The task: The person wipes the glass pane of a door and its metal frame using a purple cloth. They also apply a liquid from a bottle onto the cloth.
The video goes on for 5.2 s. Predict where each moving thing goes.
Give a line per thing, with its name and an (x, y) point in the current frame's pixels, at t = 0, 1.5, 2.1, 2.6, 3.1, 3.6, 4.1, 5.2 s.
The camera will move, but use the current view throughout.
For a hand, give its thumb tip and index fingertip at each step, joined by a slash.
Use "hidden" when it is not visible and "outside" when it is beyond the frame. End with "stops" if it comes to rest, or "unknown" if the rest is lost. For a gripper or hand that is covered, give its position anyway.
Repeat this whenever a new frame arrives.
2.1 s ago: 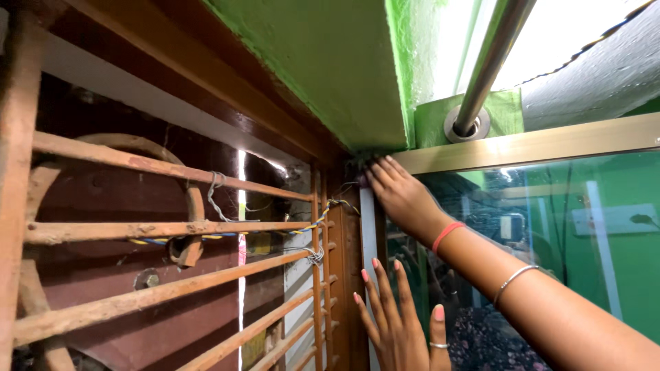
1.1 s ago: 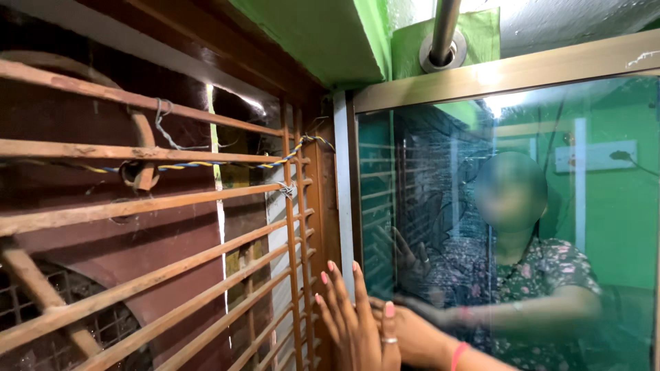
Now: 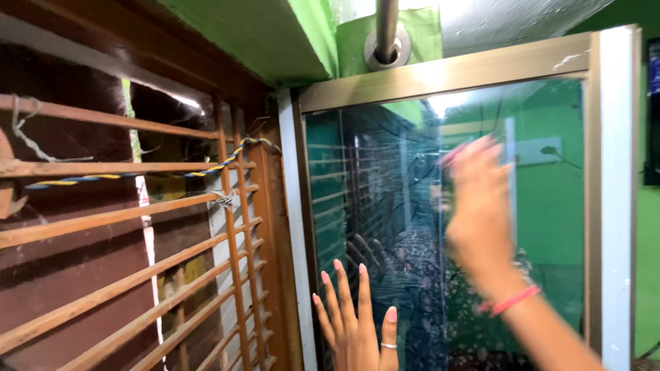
purple cloth: (454, 159) (531, 318) (429, 183) (431, 134) (312, 144) (303, 134) (294, 124) (523, 274)
left hand: (392, 307)/(359, 267) (442, 294)/(406, 255) (455, 293)/(412, 251) (418, 235)/(381, 193) (388, 244)/(358, 196) (361, 253)/(335, 197) (389, 261)/(352, 210) (446, 280)/(405, 227)
right hand: (459, 203)/(450, 160) (506, 348)/(540, 306) (447, 215)/(433, 181) (439, 166)/(436, 127) (322, 167)/(314, 131) (335, 286)/(311, 258) (314, 145)/(301, 106) (514, 294)/(541, 256)

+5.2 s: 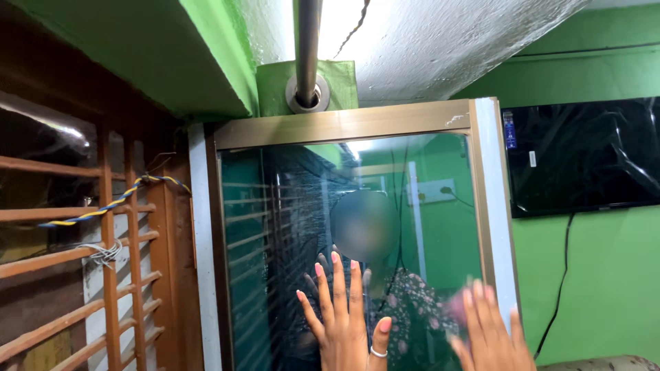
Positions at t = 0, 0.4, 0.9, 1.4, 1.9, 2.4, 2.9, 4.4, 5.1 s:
purple cloth: (459, 307) (421, 225) (414, 180) (385, 205) (335, 216) (288, 227) (242, 237) outside outside
left hand: (390, 318)/(349, 263) (392, 323)/(349, 268) (399, 323)/(358, 263) (367, 319)/(330, 255) (327, 294)/(291, 240) (304, 302)/(266, 248) (270, 329)/(230, 276) outside outside
right hand: (452, 328)/(473, 289) (417, 269)/(438, 227) (402, 219)/(430, 177) (401, 243)/(391, 206) (344, 350)/(320, 316) (290, 370)/(271, 356) (259, 281)/(242, 239) outside outside

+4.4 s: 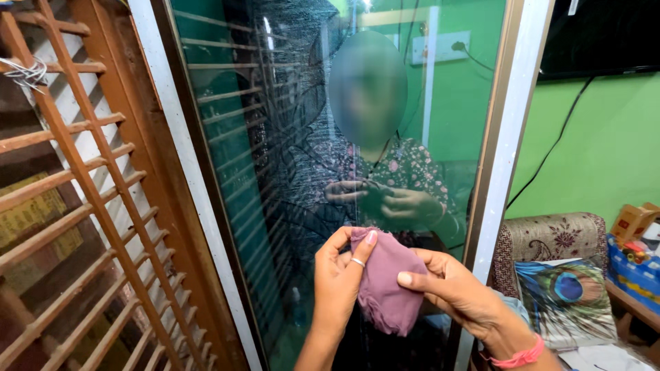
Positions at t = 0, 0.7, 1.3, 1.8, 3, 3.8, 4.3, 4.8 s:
purple cloth: (388, 280) (418, 282) (483, 63) (430, 223) hidden hidden hidden hidden
left hand: (372, 238)/(377, 238) (394, 231)/(398, 221) (360, 203)/(338, 178) (354, 212)/(348, 192) (438, 280)/(427, 240) (435, 310)/(439, 270) (426, 317)/(436, 275) (429, 317)/(433, 274)
right hand: (403, 272)/(385, 256) (410, 272)/(397, 255) (505, 101)/(499, 39) (409, 244)/(423, 204) (473, 269)/(468, 253) (452, 322)/(450, 291) (447, 328)/(447, 297) (444, 324)/(445, 297)

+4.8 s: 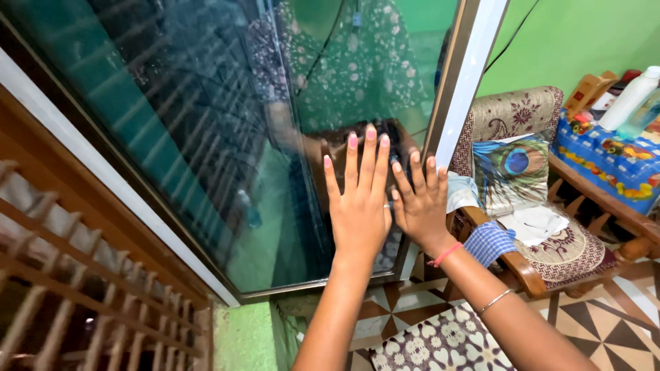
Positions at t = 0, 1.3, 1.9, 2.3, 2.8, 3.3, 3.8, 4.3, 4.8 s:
purple cloth: hidden hidden hidden hidden hidden (337, 367) (338, 361) (329, 359) outside
left hand: (378, 189)/(380, 138) outside outside/(324, 366) outside/(324, 363) outside/(321, 357) outside/(321, 357) outside/(323, 360) outside/(318, 361) outside/(330, 361)
right hand: (394, 192)/(394, 164) outside/(351, 357) outside/(339, 358) outside outside outside (346, 365)/(349, 361) (330, 335)/(335, 331) (330, 366)/(328, 358)

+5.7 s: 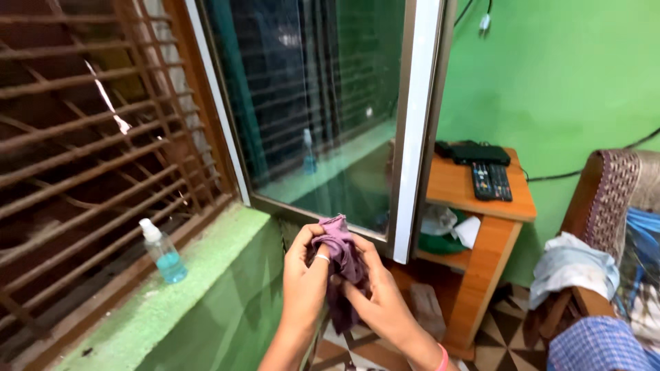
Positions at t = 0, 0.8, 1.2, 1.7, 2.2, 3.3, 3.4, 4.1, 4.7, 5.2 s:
purple cloth: (340, 263) (254, 102) (246, 49) outside outside outside outside outside outside outside
left hand: (324, 248)/(327, 234) (271, 169)/(265, 156) (257, 90)/(254, 73) outside outside outside outside outside outside outside
right hand: (340, 284)/(341, 241) (270, 110)/(279, 84) (261, 60)/(278, 39) outside (314, 26)/outside outside (345, 4)/outside outside outside outside

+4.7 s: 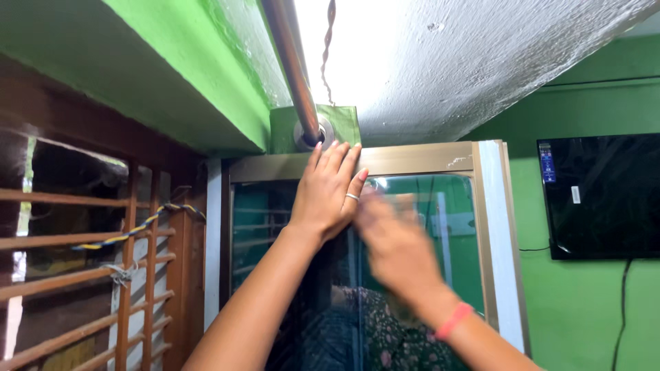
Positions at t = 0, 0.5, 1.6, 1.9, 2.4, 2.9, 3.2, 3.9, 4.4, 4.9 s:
purple cloth: (368, 198) (308, 191) (309, 352) (346, 242) outside outside (439, 282) (395, 268) outside outside
left hand: (363, 174)/(354, 145) (393, 243)/(387, 186) (293, 335)/(285, 279) (319, 339)/(310, 283) (361, 357)/(342, 302) (368, 370)/(349, 318) outside/(352, 325) outside outside outside
right hand: (383, 239)/(369, 201) (298, 230)/(292, 191) (340, 352)/(308, 325) (365, 282)/(341, 253) outside outside (420, 325)/(424, 279) (401, 319)/(376, 289) outside outside

